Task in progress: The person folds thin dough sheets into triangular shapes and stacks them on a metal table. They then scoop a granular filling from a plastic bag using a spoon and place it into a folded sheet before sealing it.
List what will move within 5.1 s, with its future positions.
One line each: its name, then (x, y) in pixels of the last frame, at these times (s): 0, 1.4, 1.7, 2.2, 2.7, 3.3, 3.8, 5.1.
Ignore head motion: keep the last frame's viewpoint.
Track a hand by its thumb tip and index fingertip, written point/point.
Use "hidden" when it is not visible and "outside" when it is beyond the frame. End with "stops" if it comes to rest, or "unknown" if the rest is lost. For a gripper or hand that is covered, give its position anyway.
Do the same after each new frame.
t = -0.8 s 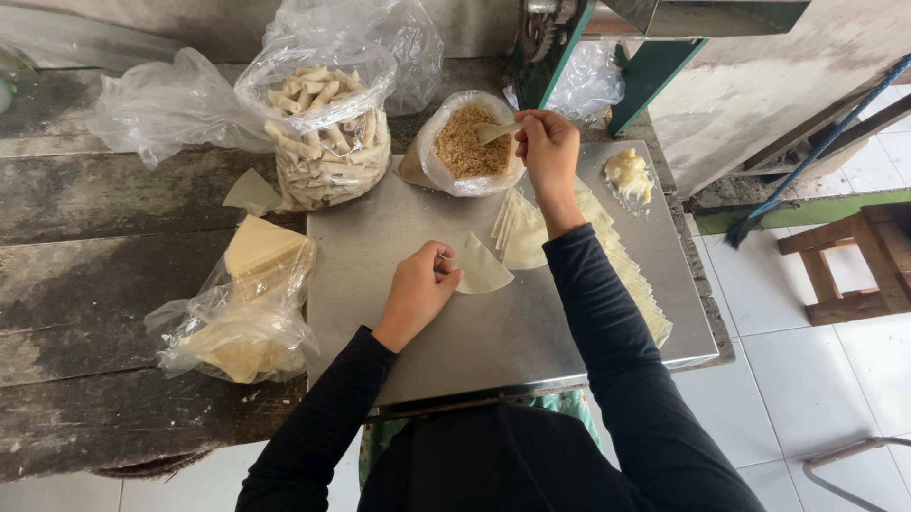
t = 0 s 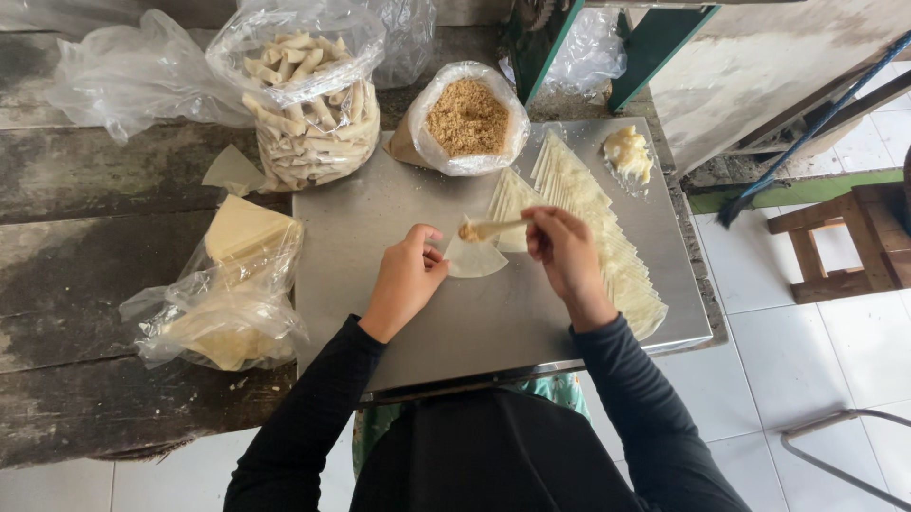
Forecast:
white plastic spoon: (492, 228) (491, 272) (509, 268) (520, 142) (469, 116) stops
thin triangular dough sheet: (474, 255) (470, 250) (473, 252) (473, 251) (473, 251) (475, 251) (467, 245) (464, 237)
left hand: (445, 263)/(437, 236) (447, 264)/(436, 228) (447, 264)/(436, 228) (447, 256)/(444, 229) (458, 261)/(450, 231) (460, 264)/(457, 236) (460, 264)/(459, 236) (457, 261)/(451, 254)
right hand: (542, 213)/(526, 212) (513, 288)/(495, 275) (536, 286)/(519, 276) (553, 174)/(542, 162) (503, 184)/(507, 160) (501, 262)/(508, 257) (480, 263)/(480, 255) (468, 264)/(463, 257)

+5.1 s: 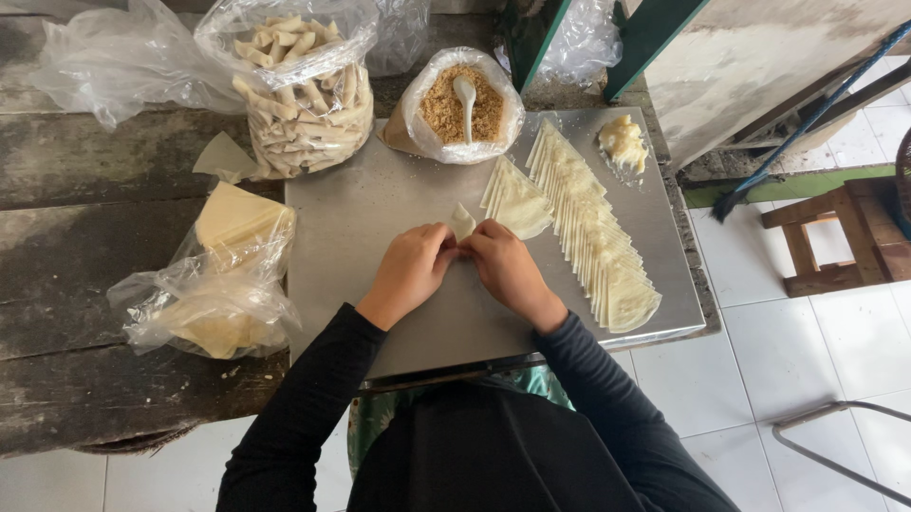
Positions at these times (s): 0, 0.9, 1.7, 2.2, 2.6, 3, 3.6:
left hand: (454, 252)/(448, 244) (454, 248)/(449, 248) (455, 233)/(447, 232) (454, 228)/(448, 229) (454, 230)/(451, 228) (446, 225)/(436, 213) (457, 205)/(443, 200)
right hand: (465, 255)/(460, 248) (468, 251)/(471, 245) (467, 231)/(475, 229) (466, 229)/(472, 223) (466, 232)/(468, 221) (465, 219)/(470, 209) (505, 183)/(510, 183)

